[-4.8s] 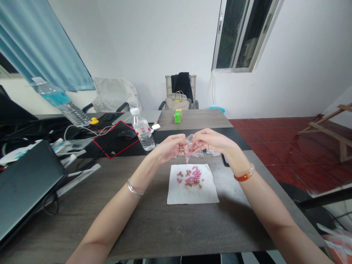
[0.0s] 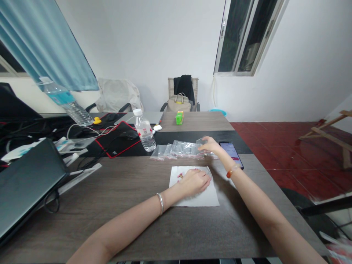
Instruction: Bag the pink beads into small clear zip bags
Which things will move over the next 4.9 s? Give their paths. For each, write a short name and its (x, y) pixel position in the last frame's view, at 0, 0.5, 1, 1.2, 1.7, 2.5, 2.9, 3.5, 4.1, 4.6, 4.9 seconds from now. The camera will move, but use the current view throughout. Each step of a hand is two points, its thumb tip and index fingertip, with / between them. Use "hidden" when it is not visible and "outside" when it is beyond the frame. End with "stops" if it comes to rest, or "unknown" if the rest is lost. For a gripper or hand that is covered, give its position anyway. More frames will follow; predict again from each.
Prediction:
small clear zip bag: hidden hidden hidden (209, 147) (209, 146) (205, 142) (191, 150) (189, 152) (190, 148) (188, 145) (189, 144)
left hand: (210, 180)/(206, 187) (211, 178)/(205, 185) (198, 151)/(197, 161) (199, 159)/(203, 152) (197, 162)/(202, 160) (196, 145)/(196, 147) (195, 145)/(190, 154) (193, 140)/(193, 146) (193, 141)/(189, 149) (191, 134)/(186, 145) (192, 135)/(187, 146)
right hand: (198, 150)/(201, 141) (200, 153)/(203, 140) (208, 145)/(205, 145) (212, 156)/(209, 150) (211, 152)/(212, 147) (203, 135)/(204, 140) (189, 142)/(195, 147) (190, 142)/(196, 147) (187, 140)/(189, 149) (186, 138)/(192, 147) (187, 138)/(193, 147)

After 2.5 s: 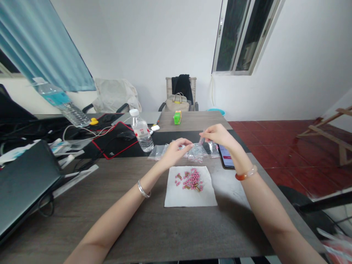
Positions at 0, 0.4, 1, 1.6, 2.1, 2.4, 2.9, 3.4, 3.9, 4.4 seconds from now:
small clear zip bag: (202, 142) (188, 151) (186, 153) (187, 148) (185, 145) (186, 144) (187, 143) (189, 146) (188, 145) (185, 145)
left hand: (194, 145)/(193, 147) (192, 145)/(187, 155) (190, 140)/(190, 146) (190, 141)/(186, 150) (188, 135)/(183, 145) (188, 135)/(184, 146) (187, 138)/(185, 149) (186, 141)/(183, 151) (187, 138)/(184, 148) (181, 136)/(178, 142)
right hand: (200, 134)/(202, 140) (186, 142)/(192, 147) (186, 143)/(193, 147) (184, 140)/(186, 150) (183, 138)/(189, 147) (184, 139)/(189, 148) (186, 140)/(188, 146) (188, 143)/(191, 151) (186, 142)/(189, 148) (189, 142)/(195, 150)

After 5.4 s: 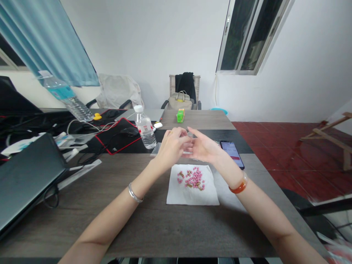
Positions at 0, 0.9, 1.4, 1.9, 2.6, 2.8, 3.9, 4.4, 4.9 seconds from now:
small clear zip bag: (189, 140) (196, 140) (195, 142) (203, 139) (211, 141) (210, 143) (203, 150) (205, 148) (205, 148)
left hand: (182, 141)/(191, 143) (186, 147)/(186, 146) (188, 150)/(187, 152) (192, 154)/(187, 157) (204, 166)/(198, 175) (204, 169)/(199, 178) (206, 171)/(201, 180) (205, 163)/(200, 172) (199, 161)/(208, 155)
right hand: (186, 129)/(185, 138) (185, 138)/(191, 134) (188, 143)/(190, 136) (201, 132)/(196, 132) (205, 137)/(208, 130) (203, 142)/(206, 138) (202, 151)/(205, 150) (213, 147)/(215, 146) (210, 147)/(212, 146)

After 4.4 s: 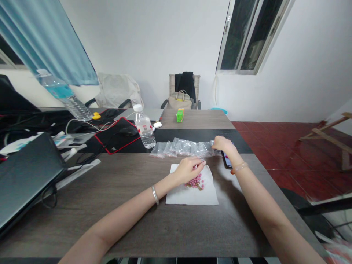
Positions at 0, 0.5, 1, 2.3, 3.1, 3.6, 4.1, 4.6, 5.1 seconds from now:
small clear zip bag: (215, 147) (213, 145) (217, 134) (196, 152) (196, 144) (194, 146) (191, 148) (190, 148) (190, 140)
left hand: (204, 163)/(199, 172) (198, 161)/(207, 154) unknown
right hand: (213, 147)/(214, 146) (210, 147)/(212, 146) (217, 132)/(214, 131) (189, 156)/(200, 158) (200, 153)/(199, 160) (192, 154)/(198, 158) (193, 146)/(195, 151) (194, 141)/(195, 145) (194, 141)/(198, 149)

